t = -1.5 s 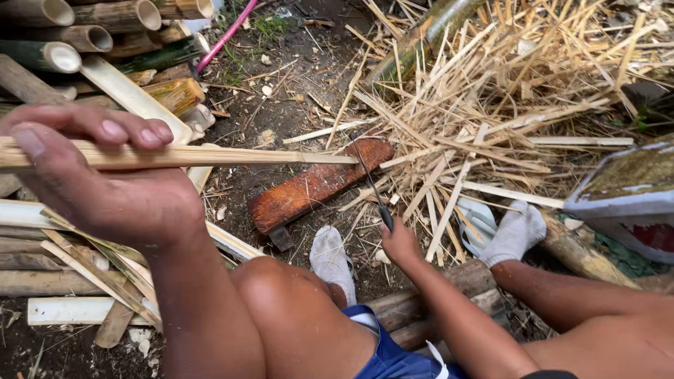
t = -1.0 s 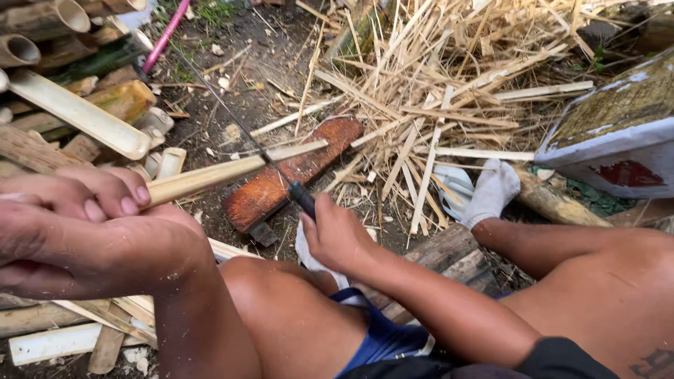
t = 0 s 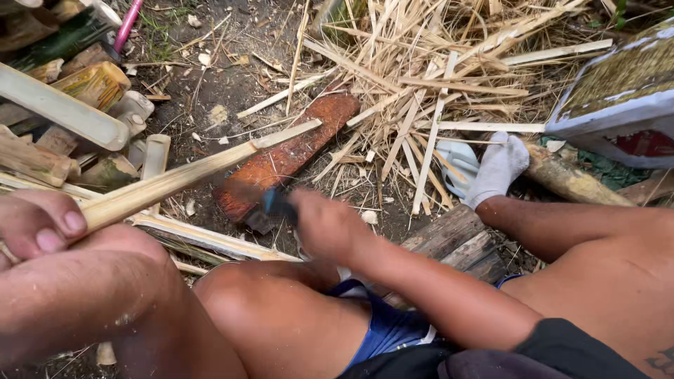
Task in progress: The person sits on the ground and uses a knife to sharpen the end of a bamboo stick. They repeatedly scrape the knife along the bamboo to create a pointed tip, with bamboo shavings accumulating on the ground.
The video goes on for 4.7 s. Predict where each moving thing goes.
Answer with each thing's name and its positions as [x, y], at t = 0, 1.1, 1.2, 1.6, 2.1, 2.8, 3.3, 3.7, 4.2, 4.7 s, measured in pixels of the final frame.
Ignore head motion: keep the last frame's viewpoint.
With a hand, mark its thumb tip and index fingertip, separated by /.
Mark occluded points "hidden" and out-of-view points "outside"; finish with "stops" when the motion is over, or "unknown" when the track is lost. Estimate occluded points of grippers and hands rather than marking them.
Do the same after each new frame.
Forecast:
long knife with dark handle: [226, 185] [325, 143] [314, 143] [319, 151] [326, 154] [286, 150] [194, 148] [291, 132] [256, 153] [324, 154]
pale bamboo stick: [132, 197] [112, 191] [110, 193] [105, 186] [90, 150] [81, 165] [101, 158] [74, 167] [62, 168] [80, 164]
left hand: outside/[42, 259] outside/[6, 259] outside outside outside outside outside outside outside outside
right hand: [302, 220]/[305, 203] [335, 165]/[342, 159] [333, 170]/[340, 159] [340, 177]/[348, 166] [339, 193]/[347, 191] [311, 188]/[319, 174] [291, 210]/[296, 190] [320, 183]/[331, 174] [297, 195]/[303, 180] [334, 182]/[343, 178]

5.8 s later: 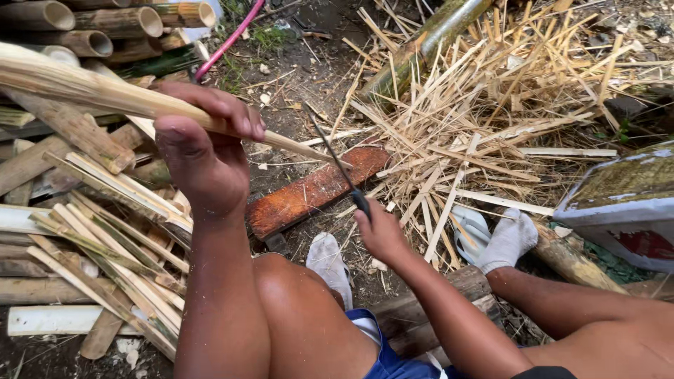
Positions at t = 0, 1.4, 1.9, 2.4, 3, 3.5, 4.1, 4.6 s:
long knife with dark handle: [337, 161] [306, 158] [327, 169] [356, 183] [355, 195] [347, 179] [360, 187] [366, 193]
pale bamboo stick: [168, 107] [183, 116] [175, 131] [188, 130] [200, 91] [130, 278] [127, 252] [127, 252]
bamboo stick with brown skin: [142, 195] [142, 195] [142, 195] [142, 195] [142, 195] [142, 195] [140, 213] [133, 223]
left hand: [166, 128]/[217, 114] [143, 114]/[189, 111] [128, 121]/[172, 128] [116, 102]/[157, 113] [197, 84]/[199, 85] [182, 300]/[187, 303] [222, 245]/[204, 254] [209, 244]/[214, 251]
right hand: [359, 215]/[363, 212] [335, 216]/[341, 203] [344, 213]/[353, 208] [359, 210]/[369, 212] [376, 232]/[388, 232] [377, 246]/[390, 235] [383, 257]/[397, 250] [383, 245]/[398, 243]

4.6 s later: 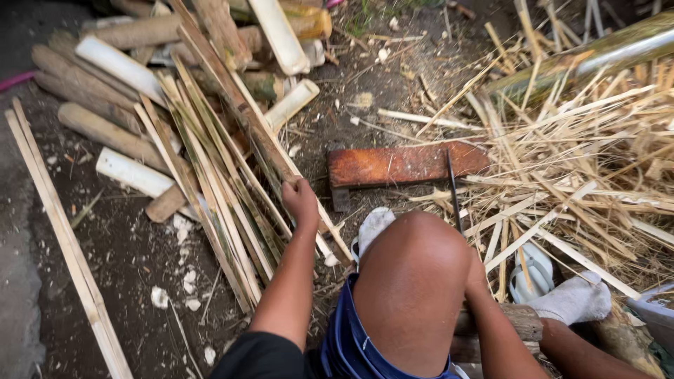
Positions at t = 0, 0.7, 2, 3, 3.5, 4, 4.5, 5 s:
long knife with dark handle: [455, 196] [554, 213] [539, 145] [510, 115] [521, 168] [493, 175] [474, 202] [489, 205]
bamboo stick with brown skin: [258, 126] [429, 5] [431, 118] [410, 89] [410, 72] [387, 77] [383, 71] [398, 14]
left hand: [300, 175]/[301, 183] [493, 42]/[485, 47] [584, 136]/[569, 107] [519, 85]/[513, 80] [485, 43]/[489, 56] [464, 40]/[470, 56] outside/[451, 19] outside
right hand: [450, 252]/[463, 257] [528, 246]/[523, 255] [527, 290]/[542, 271] [529, 258]/[539, 246] [504, 213]/[516, 210] [484, 211]/[492, 214] [469, 233]/[478, 237] [482, 253]/[486, 259]

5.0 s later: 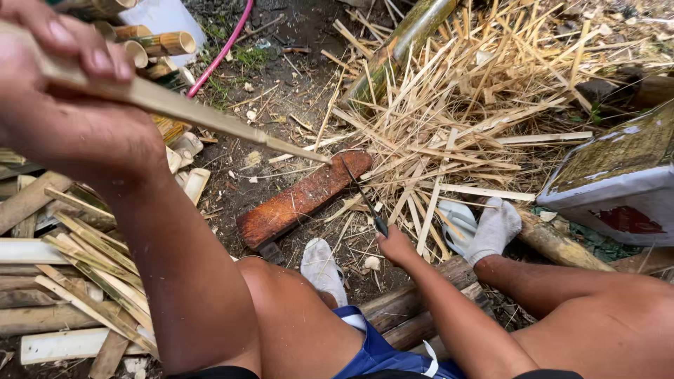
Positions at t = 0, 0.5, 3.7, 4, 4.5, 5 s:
long knife with dark handle: [362, 194] [236, 143] [350, 191] [348, 193] [249, 126] [248, 159]
bamboo stick with brown skin: [158, 100] [191, 142] [151, 149] [138, 114] [74, 120] outside
left hand: outside/[66, 77] [56, 135]/[126, 133] outside/[5, 172] outside/[3, 113] outside outside
right hand: [378, 236]/[386, 238] [328, 245]/[335, 219] [361, 224]/[368, 215] [363, 228]/[370, 231] [322, 222]/[326, 203] [312, 229]/[323, 222]

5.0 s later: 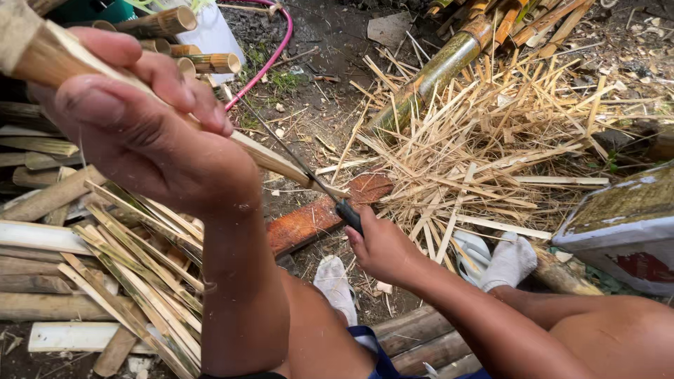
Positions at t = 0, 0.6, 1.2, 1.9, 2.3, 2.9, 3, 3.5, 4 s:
long knife with dark handle: [300, 165] [276, 175] [282, 175] [323, 184] [292, 168] [351, 190] [351, 193] [352, 207] [344, 208]
bamboo stick with brown skin: [184, 118] [211, 152] [258, 143] [314, 138] [277, 139] [263, 142] [261, 150] [249, 157] [246, 155]
left hand: [88, 115]/[149, 84] [76, 140]/[137, 135] [173, 126]/[209, 129] [255, 104]/[270, 111] [217, 104]/[235, 124] [192, 111]/[215, 125] [186, 114]/[210, 128] [185, 119]/[200, 141] [163, 119]/[184, 135]
right hand: [349, 232]/[358, 228] [358, 265]/[364, 240] [345, 238]/[351, 227] [355, 224]/[362, 219] [354, 225]/[357, 220] [354, 220]/[363, 217] [354, 225]/[362, 221] [358, 233]/[365, 233] [362, 237]/[368, 231]

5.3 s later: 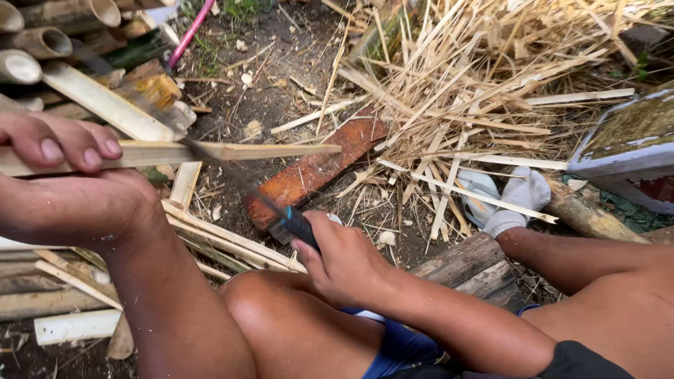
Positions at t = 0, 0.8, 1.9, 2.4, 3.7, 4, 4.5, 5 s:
long knife with dark handle: [221, 166] [270, 166] [294, 168] [228, 146] [243, 159] [260, 165] [347, 173] [336, 165]
bamboo stick with brown skin: [147, 154] [128, 155] [132, 148] [138, 143] [137, 153] [130, 156] [107, 162] [38, 121]
left hand: outside/[49, 167] outside/[30, 178] outside/[35, 147] outside/[34, 154] [8, 123]/[43, 145] [1, 131]/[34, 153] outside/[6, 152] outside/[49, 120]
right hand: [303, 245]/[306, 219] [316, 206]/[324, 194] [325, 218]/[335, 209] [307, 214]/[315, 199] [303, 226]/[313, 207] [312, 223]/[319, 205] [357, 204]/[369, 200] [354, 212]/[364, 208]

